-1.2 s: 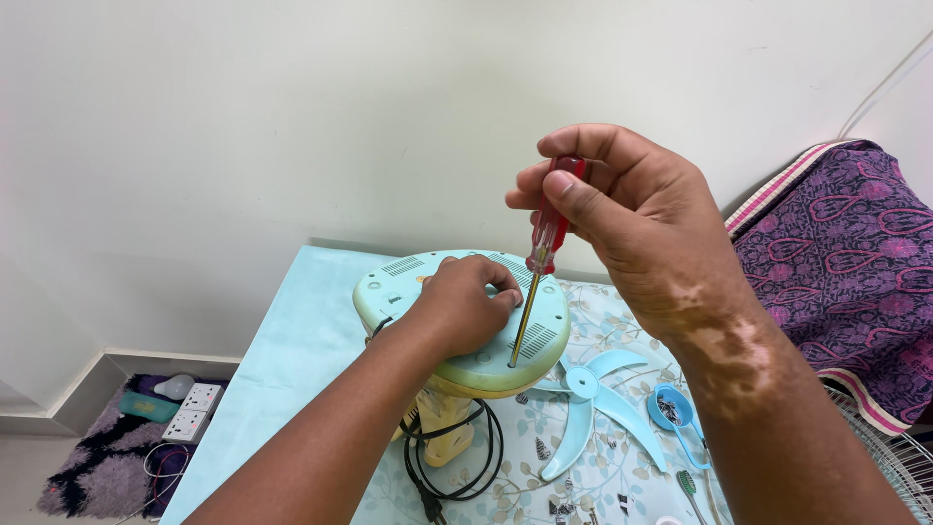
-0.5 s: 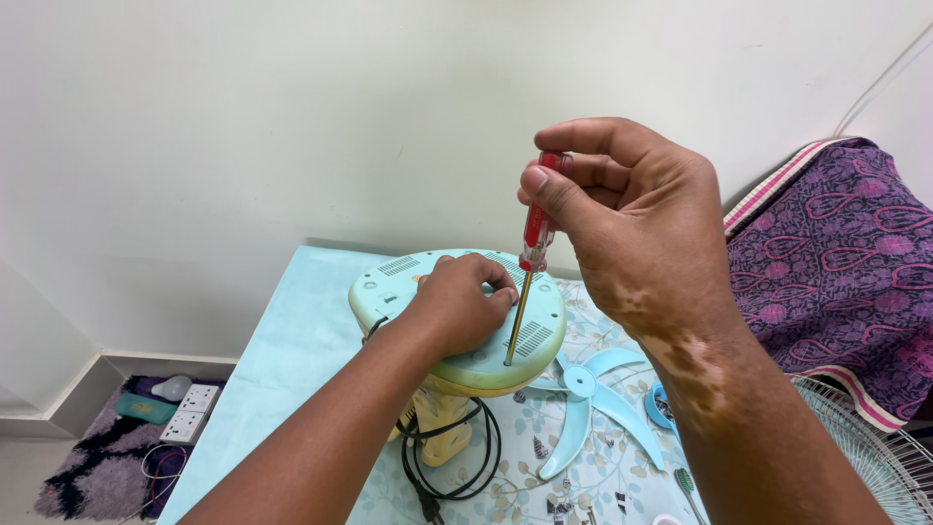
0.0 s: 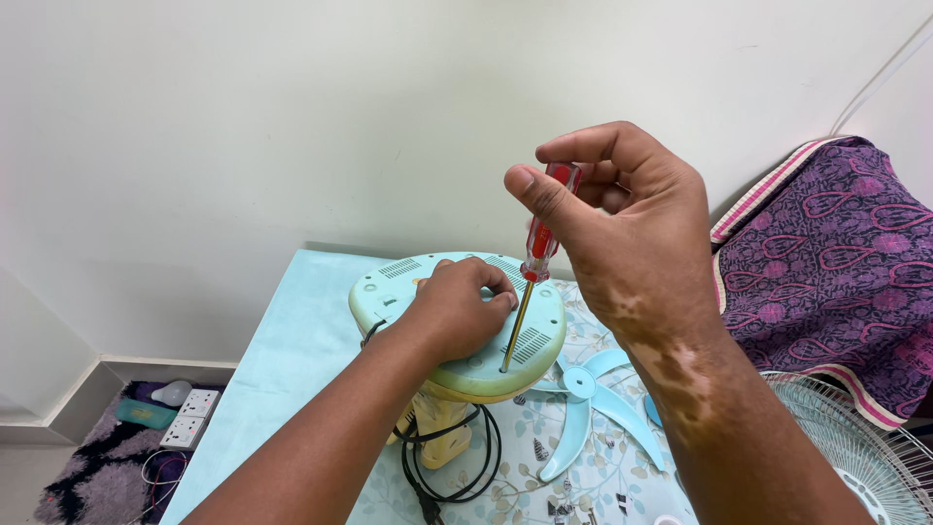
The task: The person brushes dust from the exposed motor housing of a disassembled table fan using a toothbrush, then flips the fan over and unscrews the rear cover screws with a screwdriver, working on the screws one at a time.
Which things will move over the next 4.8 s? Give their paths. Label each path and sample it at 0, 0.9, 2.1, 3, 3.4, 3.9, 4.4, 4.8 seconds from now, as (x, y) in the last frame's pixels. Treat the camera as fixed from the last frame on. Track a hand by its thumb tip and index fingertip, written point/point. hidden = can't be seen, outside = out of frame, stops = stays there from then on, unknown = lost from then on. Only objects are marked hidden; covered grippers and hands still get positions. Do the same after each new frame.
red-handled screwdriver: (538, 255) (536, 256) (535, 256) (548, 256) (542, 248) (557, 254) (555, 248) (557, 244)
right hand: (517, 177)/(538, 157) (510, 197)/(541, 172) (528, 197)/(546, 160) (537, 182)/(583, 150) (562, 176)/(557, 144) (559, 170)/(569, 146) (593, 150)/(567, 132) (581, 158)/(576, 127)

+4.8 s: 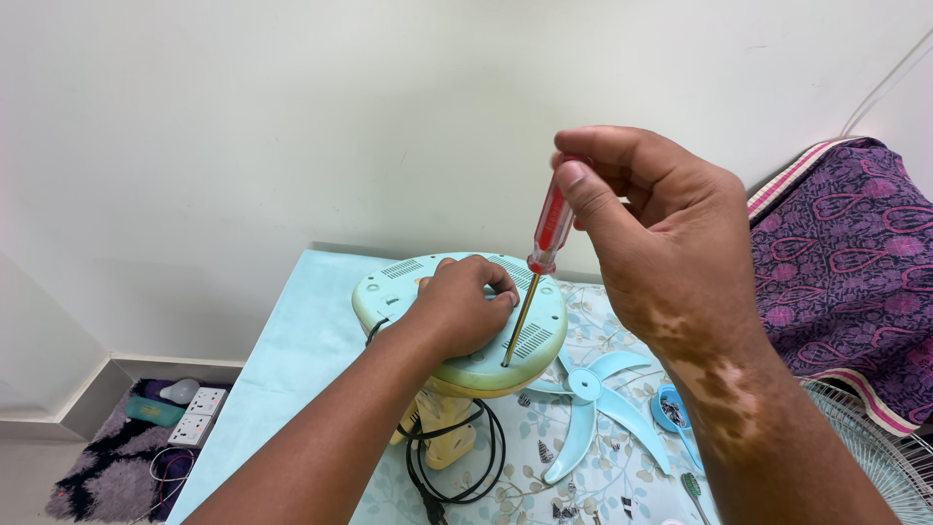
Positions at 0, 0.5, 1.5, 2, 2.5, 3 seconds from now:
right hand: (567, 172)/(563, 144) (552, 183)/(576, 159) (566, 184)/(561, 150) (554, 182)/(565, 157) (554, 175)/(590, 155) (607, 167)/(595, 144)

